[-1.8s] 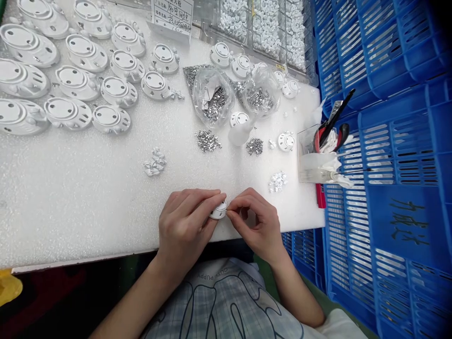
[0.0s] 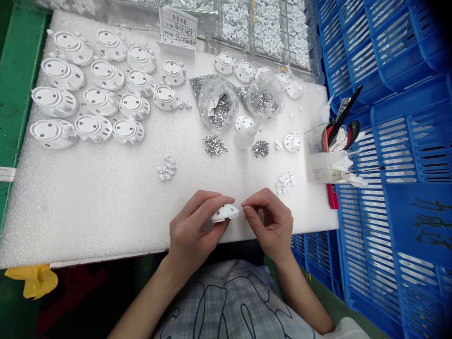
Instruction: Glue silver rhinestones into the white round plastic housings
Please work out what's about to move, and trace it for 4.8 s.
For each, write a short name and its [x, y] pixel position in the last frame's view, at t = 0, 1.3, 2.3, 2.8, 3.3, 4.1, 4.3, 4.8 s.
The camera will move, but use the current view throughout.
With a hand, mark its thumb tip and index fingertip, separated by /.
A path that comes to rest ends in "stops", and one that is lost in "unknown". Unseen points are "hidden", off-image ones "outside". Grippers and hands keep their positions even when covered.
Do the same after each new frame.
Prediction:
white round plastic housing: [225, 213] [227, 222] [230, 225] [238, 224] [233, 220] [209, 215] [209, 220] [188, 230]
left hand: [223, 205]/[234, 204] [221, 212]/[237, 209] [239, 222]/[228, 229] [236, 219]/[240, 219] [229, 217]/[240, 218] [217, 211]/[213, 213] [218, 215]/[213, 216] [200, 220]/[190, 227]
right hand: [243, 206]/[241, 211] [235, 212]/[234, 212] [242, 215]/[240, 220] [246, 218]/[248, 220] [245, 219]/[245, 219] [243, 211]/[237, 210] [243, 211]/[236, 210] [210, 194]/[202, 191]

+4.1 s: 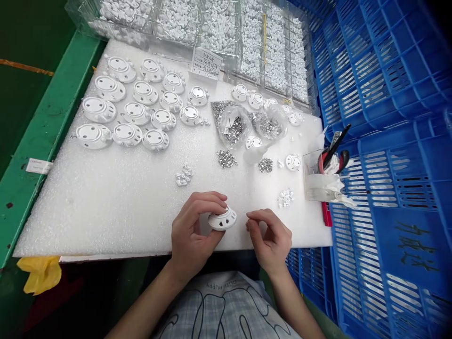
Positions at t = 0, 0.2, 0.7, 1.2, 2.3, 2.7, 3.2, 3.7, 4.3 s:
white round plastic housing: [222, 219] [224, 223] [207, 230] [196, 233] [221, 219] [226, 218] [225, 218] [227, 218] [231, 221]
small white plastic piece: hidden hidden hidden hidden [244, 204] [248, 207] [245, 207] [243, 210] [242, 216]
left hand: [229, 216]/[228, 217] [230, 220]/[229, 220] [217, 223]/[210, 227] [201, 221]/[201, 231] [224, 212]/[230, 212] [227, 212]/[234, 212] [226, 212]/[232, 202] [228, 212]/[234, 207] [232, 214]/[237, 217]
right hand: [249, 220]/[244, 219] [249, 220]/[243, 219] [221, 201]/[214, 198] [194, 183]/[191, 188] [238, 206]/[241, 198] [243, 210]/[243, 204] [240, 210]/[241, 203] [239, 211]/[240, 207] [240, 218]/[239, 212]

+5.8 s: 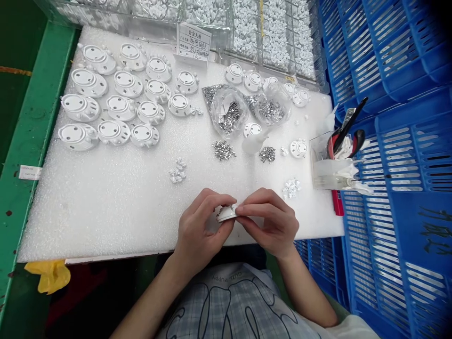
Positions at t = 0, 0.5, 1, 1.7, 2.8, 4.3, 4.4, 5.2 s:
white round plastic housing: [227, 214] [229, 214] [235, 213] [234, 216] [234, 217] [243, 218] [243, 218] [250, 220]
left hand: [227, 209]/[237, 207] [233, 213]/[238, 205] [236, 213]/[241, 206] [235, 215]/[240, 207] [234, 214]/[244, 212] [245, 228]/[255, 207] [245, 229]/[253, 207] [248, 230]/[264, 210]
right hand: [234, 217]/[234, 213] [239, 211]/[235, 210] [241, 208]/[241, 208] [242, 214]/[239, 216] [243, 217]/[238, 213] [255, 215]/[248, 217] [255, 214]/[248, 216] [257, 212]/[259, 216]

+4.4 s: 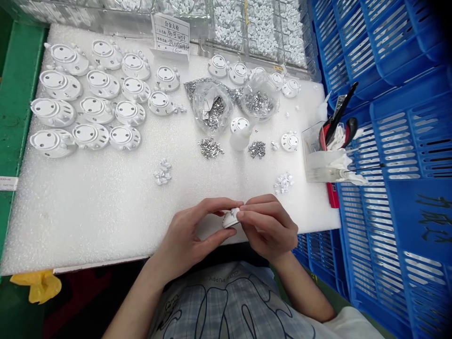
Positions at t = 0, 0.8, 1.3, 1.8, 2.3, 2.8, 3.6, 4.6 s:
left hand: [234, 229]/[241, 206] [236, 231]/[251, 209] [236, 229]/[250, 208] [238, 235]/[251, 210] [237, 233]/[249, 212] [236, 233]/[249, 218] [236, 234]/[248, 219] [237, 235]/[243, 217]
right hand: [243, 214]/[234, 216] [245, 211]/[244, 216] [243, 213]/[247, 219] [241, 215]/[247, 221] [240, 214]/[246, 220] [238, 214]/[244, 218] [236, 218]/[244, 223] [231, 218]/[240, 218]

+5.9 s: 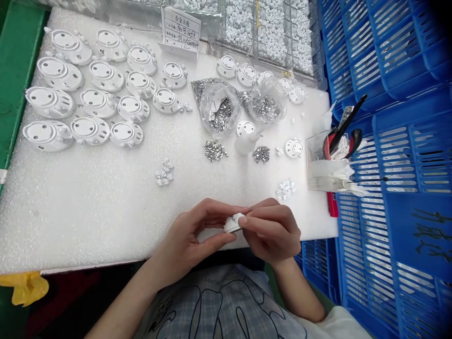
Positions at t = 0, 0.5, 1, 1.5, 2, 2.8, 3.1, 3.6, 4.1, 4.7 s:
white round plastic housing: [234, 223] [237, 225] [238, 226] [237, 226] [237, 231] stops
left hand: [236, 235]/[243, 214] [235, 237]/[243, 217] [234, 238]/[246, 221] [235, 239]/[249, 216] [238, 250]/[249, 221] [244, 253]/[247, 221] [242, 252]/[249, 226] [242, 251]/[248, 228] [238, 246]/[252, 223] [236, 242]/[258, 216]
right hand: [244, 219]/[235, 222] [244, 220]/[246, 219] [241, 221]/[247, 223] [240, 220]/[246, 225] [239, 221]/[247, 226] [233, 223]/[243, 221] [235, 222]/[243, 224] [235, 222]/[241, 221] [237, 221]/[244, 221] [246, 225]/[241, 232]

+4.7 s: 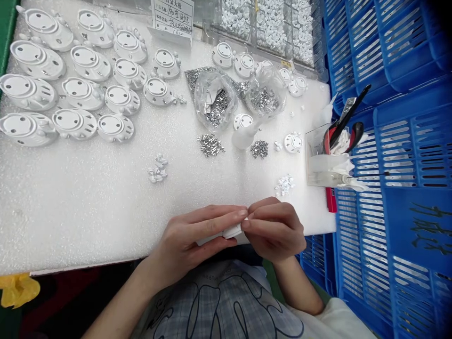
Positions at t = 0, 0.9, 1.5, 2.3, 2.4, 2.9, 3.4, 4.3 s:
white round plastic housing: [234, 230] [237, 229] [232, 225] [238, 232] [237, 233] [236, 236] [217, 220] [221, 212]
translucent glue bottle: [244, 137] [244, 137] [244, 137] [244, 137] [244, 137] [244, 137] [244, 137] [324, 170]
left hand: [233, 239]/[255, 213] [235, 246]/[247, 222] [232, 236]/[247, 216] [240, 250]/[255, 217] [240, 250]/[251, 218] [237, 248]/[249, 218] [217, 241]/[220, 198] [226, 218]/[229, 199]
right hand: [243, 222]/[237, 230] [243, 223]/[249, 223] [243, 222]/[234, 226] [237, 223]/[246, 223] [236, 223]/[246, 223] [234, 222]/[242, 225] [252, 153]/[266, 143] [366, 152]/[314, 176]

